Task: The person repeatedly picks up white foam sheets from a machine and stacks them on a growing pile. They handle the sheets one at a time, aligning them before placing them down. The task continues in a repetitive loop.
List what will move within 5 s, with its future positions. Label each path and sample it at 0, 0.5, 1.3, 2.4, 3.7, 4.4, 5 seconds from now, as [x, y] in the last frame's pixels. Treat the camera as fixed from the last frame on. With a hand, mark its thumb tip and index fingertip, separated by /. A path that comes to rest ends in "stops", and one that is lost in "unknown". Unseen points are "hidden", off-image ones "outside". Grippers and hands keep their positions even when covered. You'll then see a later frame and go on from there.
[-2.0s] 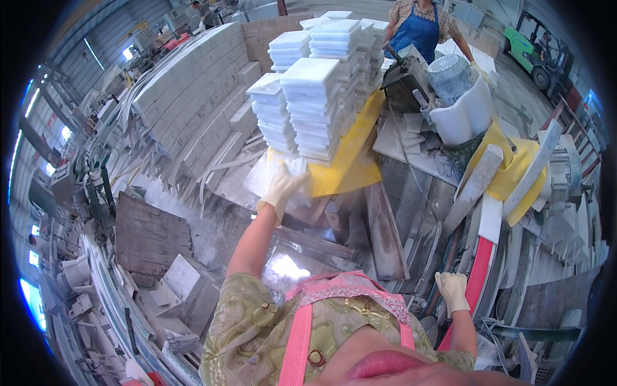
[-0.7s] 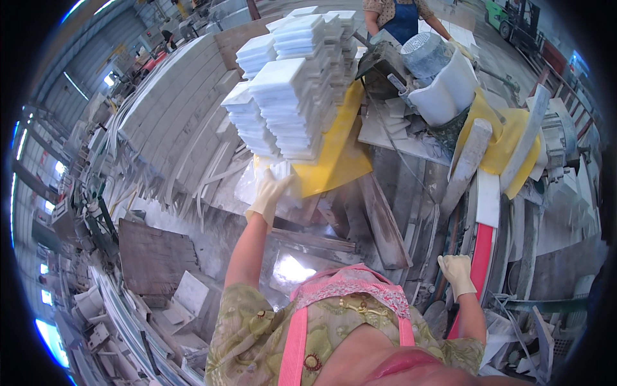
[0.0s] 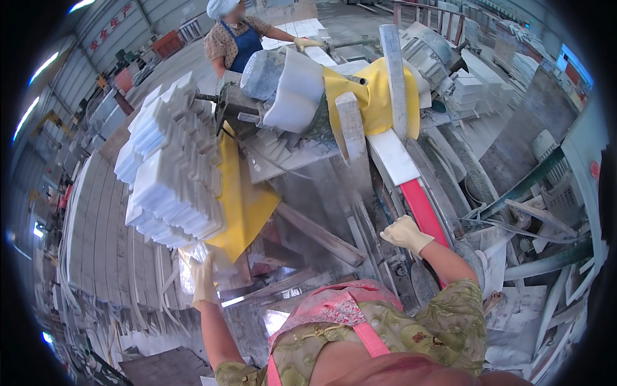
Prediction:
pair of white square sheets: [394, 159] [394, 159] [394, 159] [394, 159] [394, 159] [405, 176] [410, 189]
right hand: [381, 234]/[393, 237] [381, 235]/[393, 237] [381, 238]/[393, 238] [380, 238]/[392, 238] [383, 223]/[390, 224] [382, 169]/[396, 155] [389, 173]/[401, 158]

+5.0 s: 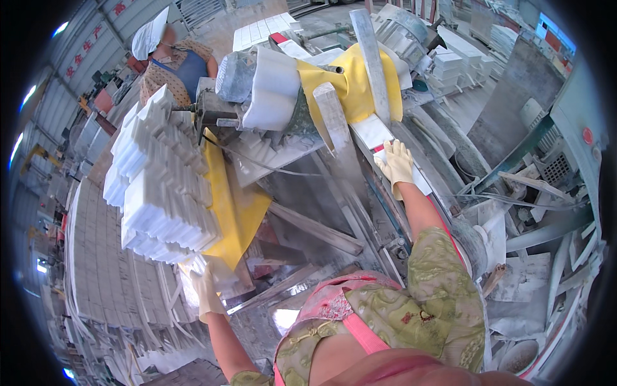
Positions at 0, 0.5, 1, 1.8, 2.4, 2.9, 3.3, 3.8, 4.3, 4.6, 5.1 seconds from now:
pair of white square sheets: [400, 173] [411, 195] [416, 198] [405, 188] [256, 229] [216, 262] hidden hidden hidden hidden hidden
pair of white square sheets: [371, 132] [371, 132] [371, 132] [371, 132] [371, 132] [371, 132] [371, 132] [376, 137] [381, 148] [389, 157] [395, 166]
right hand: [377, 159]/[388, 142] [404, 191]/[407, 170] [420, 217]/[418, 195] [406, 191]/[401, 169] [265, 220]/[265, 224] [214, 275]/[220, 254] [247, 260]/[241, 242] [367, 142]/[376, 129] [368, 151]/[378, 133] [378, 162]/[384, 143] [390, 176]/[393, 157]

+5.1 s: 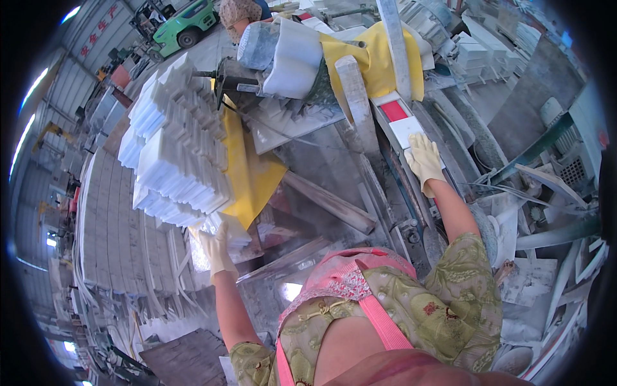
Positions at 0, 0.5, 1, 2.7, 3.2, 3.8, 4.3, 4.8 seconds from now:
pair of white square sheets: [414, 144] [417, 150] [413, 139] [234, 213] [232, 220] hidden hidden hidden
left hand: [225, 222]/[199, 221] [225, 222]/[205, 222] [224, 223]/[198, 221] [235, 217]/[211, 225] [230, 219]/[216, 221] [237, 229]/[220, 226] [241, 230]/[210, 234] [243, 225]/[204, 238]
right hand: [407, 154]/[412, 136] [426, 185]/[420, 156] [419, 153]/[415, 133] [232, 208]/[245, 210] [245, 238]/[241, 212] [250, 238]/[238, 213] [246, 218]/[243, 216] [237, 219]/[227, 213]

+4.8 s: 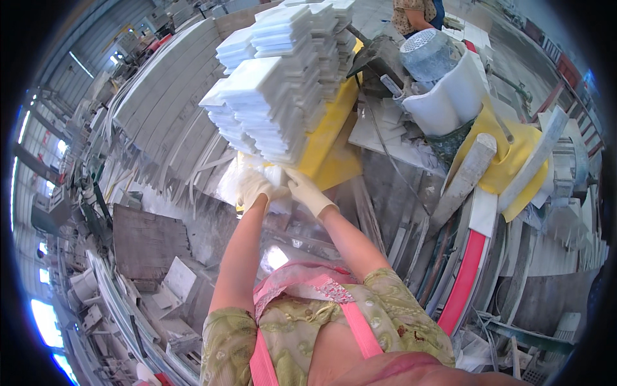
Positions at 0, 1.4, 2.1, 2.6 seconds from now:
small stack of white square sheets: [272, 180] [275, 190] [268, 201] [205, 202]
left hand: [288, 192]/[245, 173] [270, 190]/[262, 173] [263, 206]/[250, 173] [189, 202]/[200, 189]
right hand: [287, 181]/[282, 168] [292, 188]/[292, 181] [283, 195]/[277, 192] [213, 192]/[219, 193]

